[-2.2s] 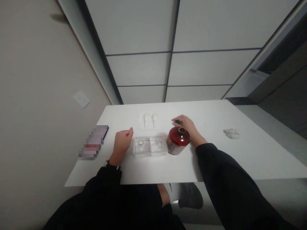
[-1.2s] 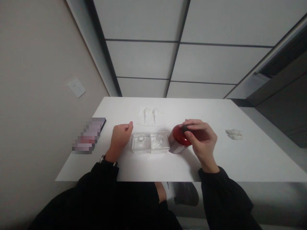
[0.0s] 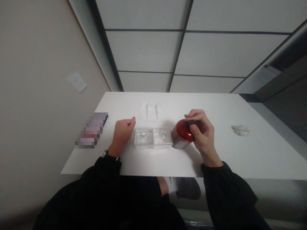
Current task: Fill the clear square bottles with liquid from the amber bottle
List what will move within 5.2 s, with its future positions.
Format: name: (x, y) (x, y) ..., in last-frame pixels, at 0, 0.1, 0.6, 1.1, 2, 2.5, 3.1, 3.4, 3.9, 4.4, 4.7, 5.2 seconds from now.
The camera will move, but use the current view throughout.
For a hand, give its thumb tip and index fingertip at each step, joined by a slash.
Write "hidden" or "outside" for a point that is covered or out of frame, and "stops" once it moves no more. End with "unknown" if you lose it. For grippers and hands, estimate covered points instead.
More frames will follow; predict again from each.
white pump head: (149, 107) (149, 107) (149, 107) (149, 107) (147, 107) (133, 116) (131, 123) (138, 127) (141, 132) stops
left hand: (134, 118)/(126, 127) (134, 118)/(126, 128) (130, 116)/(132, 126) (160, 142)/(159, 138) (152, 106)/(148, 103) (138, 120)/(132, 108) (136, 127)/(129, 116) (142, 131)/(139, 121) (144, 135)/(142, 127) (144, 136)/(141, 125) (148, 142)/(143, 126) (151, 144)/(145, 130)
right hand: (189, 125)/(186, 122) (189, 124)/(185, 120) (199, 93)/(189, 100) (187, 94)/(183, 105) (188, 94)/(183, 104) (186, 96)/(183, 104) stops

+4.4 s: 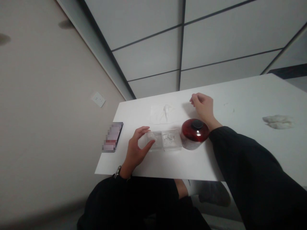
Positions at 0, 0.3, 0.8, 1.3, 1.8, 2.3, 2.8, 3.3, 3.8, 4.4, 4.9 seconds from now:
left hand: (153, 140)/(149, 130) (158, 145)/(152, 131) (160, 147)/(155, 133) (160, 148)/(155, 134) (160, 147)/(155, 134) (160, 147)/(155, 134) (157, 141)/(150, 134) (154, 140)/(156, 134) (158, 141)/(154, 136) (157, 140)/(151, 135) (156, 140)/(154, 132)

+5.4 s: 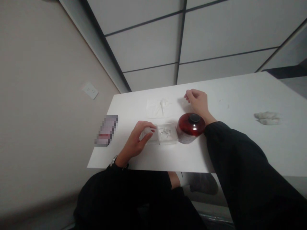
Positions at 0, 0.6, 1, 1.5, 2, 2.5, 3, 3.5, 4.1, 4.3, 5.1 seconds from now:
white pump head: (163, 103) (163, 103) (163, 103) (163, 103) (163, 103) (161, 100) (153, 113) (164, 129) stops
left hand: (152, 133)/(155, 131) (153, 133)/(157, 132) (155, 135)/(155, 126) (162, 144)/(161, 118) (162, 118)/(160, 95) (165, 100)/(162, 96) (161, 117)/(153, 106) (168, 133)/(166, 126) (161, 133)/(171, 119) (169, 138)/(170, 116) (171, 137)/(167, 105)

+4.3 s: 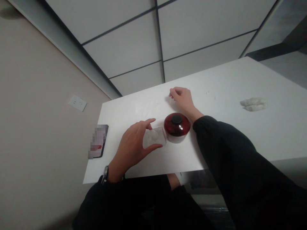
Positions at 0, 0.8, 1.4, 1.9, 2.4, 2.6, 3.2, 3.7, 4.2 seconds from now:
left hand: (158, 142)/(155, 120) (159, 141)/(149, 111) (156, 142)/(156, 115) (156, 139)/(153, 115) (155, 137)/(154, 131) (155, 140)/(159, 122) (154, 138)/(157, 131) (157, 140)/(155, 133) (158, 138)/(154, 132)

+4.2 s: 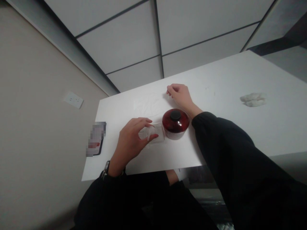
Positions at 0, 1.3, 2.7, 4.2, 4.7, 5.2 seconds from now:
white pump head: hidden hidden (140, 138) (124, 146) (129, 140) (129, 141)
white pump head: (150, 131) (152, 137) stops
left hand: (157, 135)/(152, 129) (152, 148)/(149, 122) (154, 146)/(146, 123) (147, 150)/(140, 133) (147, 150)/(138, 131) (146, 148)/(138, 131)
right hand: (167, 86)/(168, 95) (169, 82)/(168, 88) (160, 135)/(143, 133) (134, 138)/(129, 142) (135, 141)/(133, 137) (146, 134)/(136, 136)

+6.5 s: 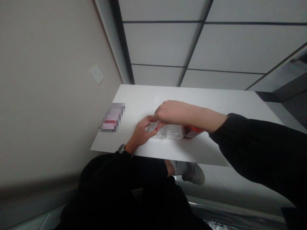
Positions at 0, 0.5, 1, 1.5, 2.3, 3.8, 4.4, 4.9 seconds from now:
white pump head: (173, 128) (173, 128) (173, 128) (176, 121) (178, 121) (181, 125) (177, 125) (176, 124)
clear square bottle: (156, 130) (157, 131) (162, 126) stops
left hand: (158, 127)/(157, 124) (159, 127)/(157, 124) (163, 129)/(155, 109) (170, 135)/(165, 106) (171, 135)/(166, 109) (170, 137)/(160, 105) (170, 131)/(161, 112) (167, 136)/(161, 114)
right hand: (160, 122)/(163, 123) (160, 120)/(159, 120) (183, 126)/(172, 118) (180, 125)/(177, 123) (185, 124)/(183, 124) (179, 118)/(173, 108) (170, 123)/(173, 114) (170, 124)/(172, 118)

